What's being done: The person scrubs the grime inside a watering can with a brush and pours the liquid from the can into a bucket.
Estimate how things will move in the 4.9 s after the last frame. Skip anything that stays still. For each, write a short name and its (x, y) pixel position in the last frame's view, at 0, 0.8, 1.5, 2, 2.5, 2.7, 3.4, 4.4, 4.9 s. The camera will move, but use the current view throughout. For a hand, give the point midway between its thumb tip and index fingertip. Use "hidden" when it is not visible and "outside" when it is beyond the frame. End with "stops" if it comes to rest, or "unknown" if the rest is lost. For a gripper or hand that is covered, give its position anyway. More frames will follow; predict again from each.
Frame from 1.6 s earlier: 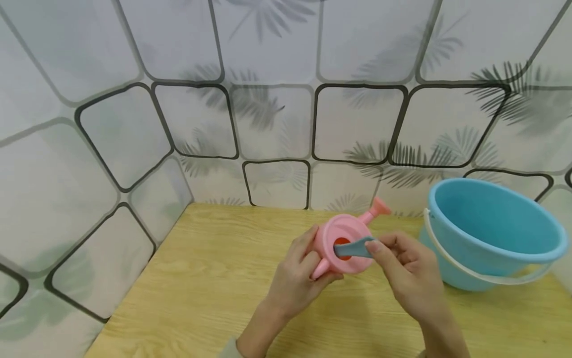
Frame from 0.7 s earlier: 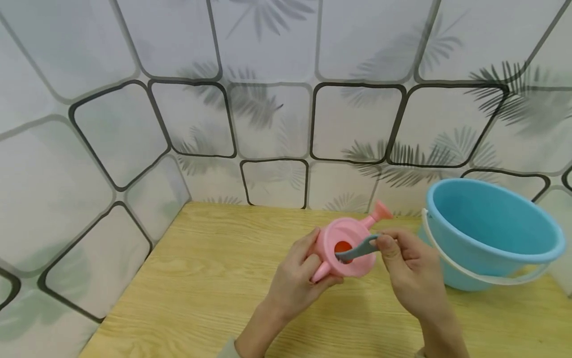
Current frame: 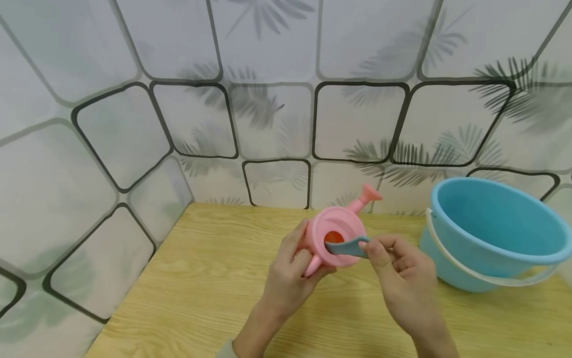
right hand: (362, 246) (367, 246) (356, 248) (362, 247) (353, 248) (357, 249) (347, 251) (360, 242) (360, 246)

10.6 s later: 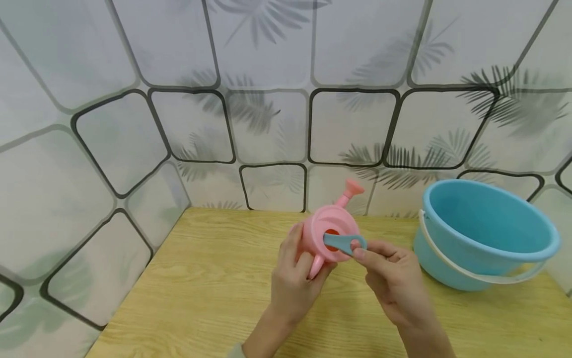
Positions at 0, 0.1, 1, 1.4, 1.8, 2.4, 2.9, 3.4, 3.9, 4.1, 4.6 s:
pink toy watering can: (331, 232) (329, 230) (327, 232) (328, 236) (327, 236) (337, 242) (335, 241) (335, 241) (338, 248) stops
small blue brush: (343, 243) (343, 242) (337, 245) (339, 246) (340, 247) (352, 247) (344, 250) (340, 255) (351, 256) (348, 259) (355, 253)
left hand: (323, 263) (322, 262) (321, 263) (324, 267) (323, 268) (329, 273) (327, 271) (326, 271) (329, 276) stops
right hand: (354, 248) (355, 248) (350, 250) (350, 251) (352, 252) (361, 242) (350, 250) (342, 257) (358, 251) (354, 253) (364, 249)

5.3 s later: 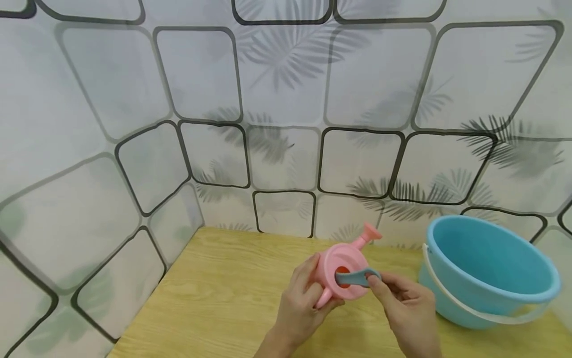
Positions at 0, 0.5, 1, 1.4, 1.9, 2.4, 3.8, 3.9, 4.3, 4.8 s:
right hand: (365, 275) (361, 277) (363, 277) (365, 276) (373, 275) (372, 276) (362, 287) stops

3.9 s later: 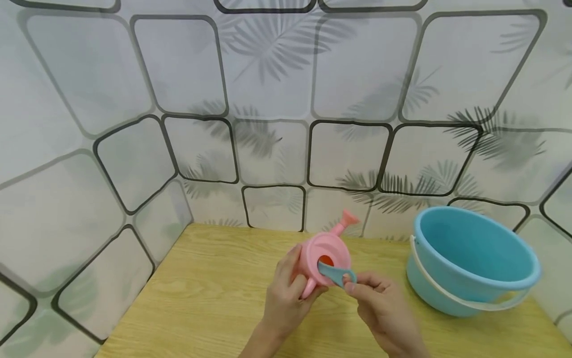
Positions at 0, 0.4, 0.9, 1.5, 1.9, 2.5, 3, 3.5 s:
pink toy watering can: (325, 259) (327, 259) (328, 259) (333, 262) (336, 264) (340, 266) (328, 256) (329, 259)
small blue brush: (335, 273) (339, 272) (338, 272) (341, 272) (344, 271) (350, 268) (334, 271) (347, 269)
left hand: (317, 286) (320, 287) (322, 288) (324, 290) (329, 291) (332, 295) (321, 285) (323, 287)
right hand: (346, 280) (350, 280) (350, 279) (350, 277) (354, 276) (354, 268) (342, 269) (360, 264)

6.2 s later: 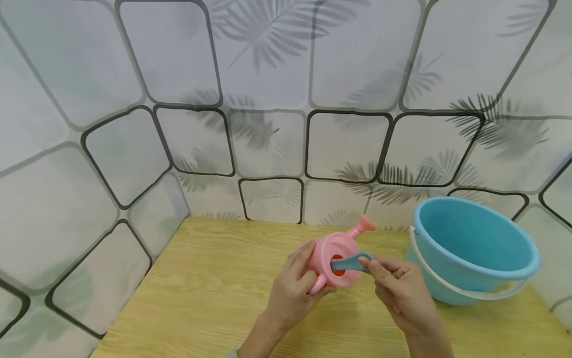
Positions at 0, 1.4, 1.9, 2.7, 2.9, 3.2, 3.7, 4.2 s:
right hand: (365, 260) (363, 263) (354, 264) (357, 265) (358, 266) (360, 267) (358, 266) (354, 266)

